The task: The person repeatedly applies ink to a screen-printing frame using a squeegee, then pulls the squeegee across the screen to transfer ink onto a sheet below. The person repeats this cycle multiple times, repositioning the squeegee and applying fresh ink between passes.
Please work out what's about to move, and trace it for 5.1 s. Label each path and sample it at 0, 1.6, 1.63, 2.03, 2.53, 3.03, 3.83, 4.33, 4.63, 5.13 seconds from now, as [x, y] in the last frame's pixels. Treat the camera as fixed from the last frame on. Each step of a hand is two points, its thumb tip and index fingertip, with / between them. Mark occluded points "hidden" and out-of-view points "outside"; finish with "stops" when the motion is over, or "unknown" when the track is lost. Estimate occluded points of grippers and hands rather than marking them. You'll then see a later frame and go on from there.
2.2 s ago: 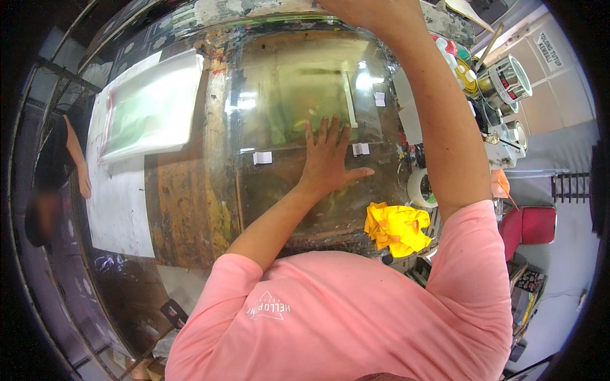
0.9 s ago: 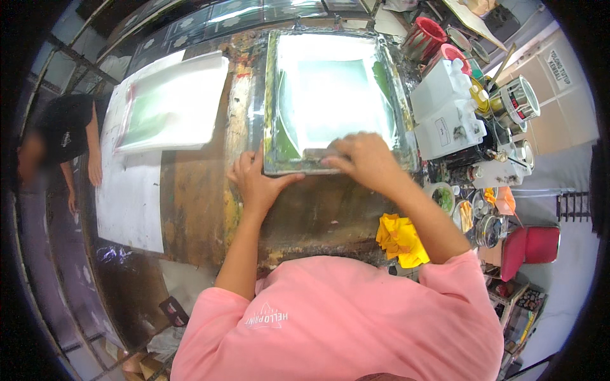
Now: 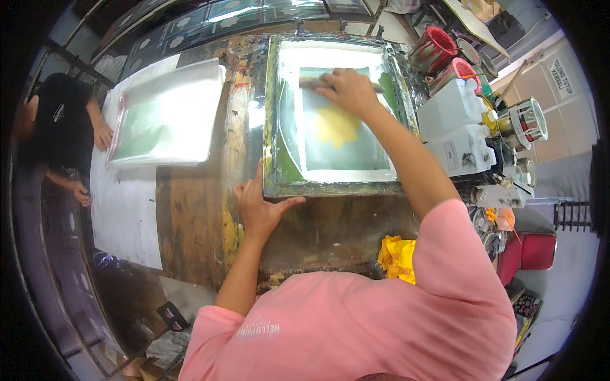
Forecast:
screen-printing frame: [339, 118] [350, 35] [346, 33] [335, 35] [340, 45] [356, 43] [356, 47] [360, 53] [355, 53] [348, 58]
wooden squeegee: [338, 85] [366, 4] [364, 4] [361, 7] [365, 17] [348, 13] hidden hidden hidden hidden
clear plastic sheet: hidden [208, 157] [193, 153] [112, 190] [85, 263] [85, 263] hidden hidden hidden hidden
clear plastic sheet: hidden hidden hidden hidden [165, 113] [314, 139] [334, 128] [335, 129] [335, 130] [336, 138]
left hand: [303, 202]/[261, 162] [164, 153]/[150, 136] [151, 162]/[137, 146] [147, 161]/[129, 146] [170, 133]/[168, 128] [335, 170]/[317, 139] [380, 202]/[365, 153] [382, 201]/[367, 150] [381, 202]/[366, 153] [329, 142]/[294, 110]
right hand: [317, 93]/[325, 83] [358, 7]/[388, 17] [354, 7]/[383, 11] [354, 6]/outside [349, 14]/[374, 5] [348, 6]/[376, 17] outside/[382, 7] outside/[381, 10] outside/[379, 5] [350, 30]/[380, 25]

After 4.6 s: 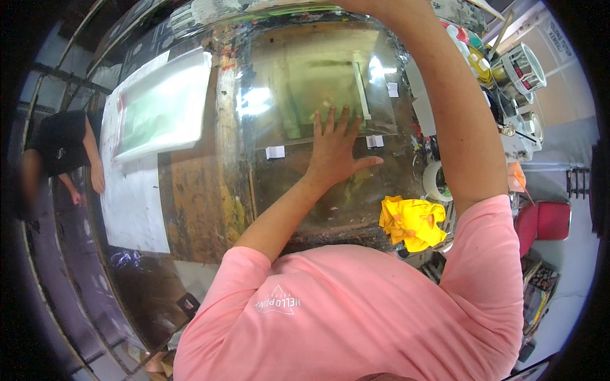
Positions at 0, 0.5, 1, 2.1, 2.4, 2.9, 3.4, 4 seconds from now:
screen-printing frame: [310, 10] [304, 16] [326, 83] [324, 80] [330, 73] [313, 6] outside [294, 1]
wooden squeegee: hidden hidden [329, 143] [329, 126] [325, 110] outside outside outside
clear plastic sheet: [321, 95] [316, 98] hidden hidden hidden [323, 89] [272, 79] [143, 119]
left hand: [379, 163]/[357, 116] [308, 102]/[274, 79] [296, 167]/[256, 138] [297, 167]/[256, 134] [279, 136]/[239, 111] [299, 159]/[255, 132] [210, 110]/[187, 92] [161, 139]/[144, 127]
right hand: outside outside [322, 153]/[329, 138] [320, 133]/[331, 117] [318, 115]/[334, 94] outside outside outside

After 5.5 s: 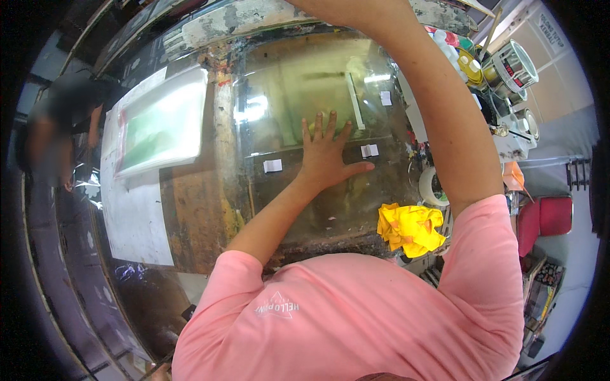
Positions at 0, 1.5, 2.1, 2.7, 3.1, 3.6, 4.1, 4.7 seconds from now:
screen-printing frame: [300, 11] [319, 96] [318, 97] [318, 96] [316, 61] [305, 8] [287, 11] [271, 13]
wooden squeegee: hidden [322, 154] [301, 43] [322, 143] [298, 43] [292, 13] outside outside
clear plastic sheet: [315, 105] hidden hidden hidden [306, 112] [312, 104] [205, 113] [92, 162]
left hand: [369, 168]/[346, 122] [291, 179]/[256, 151] [294, 183]/[252, 148] [290, 173]/[249, 145] [275, 134]/[216, 104] [291, 140]/[258, 115] [160, 149]/[143, 137] [192, 139]/[179, 127]
right hand: outside [318, 164]/[323, 146] [291, 52]/[299, 43] [317, 152]/[328, 134] [289, 50]/[314, 32] outside outside outside

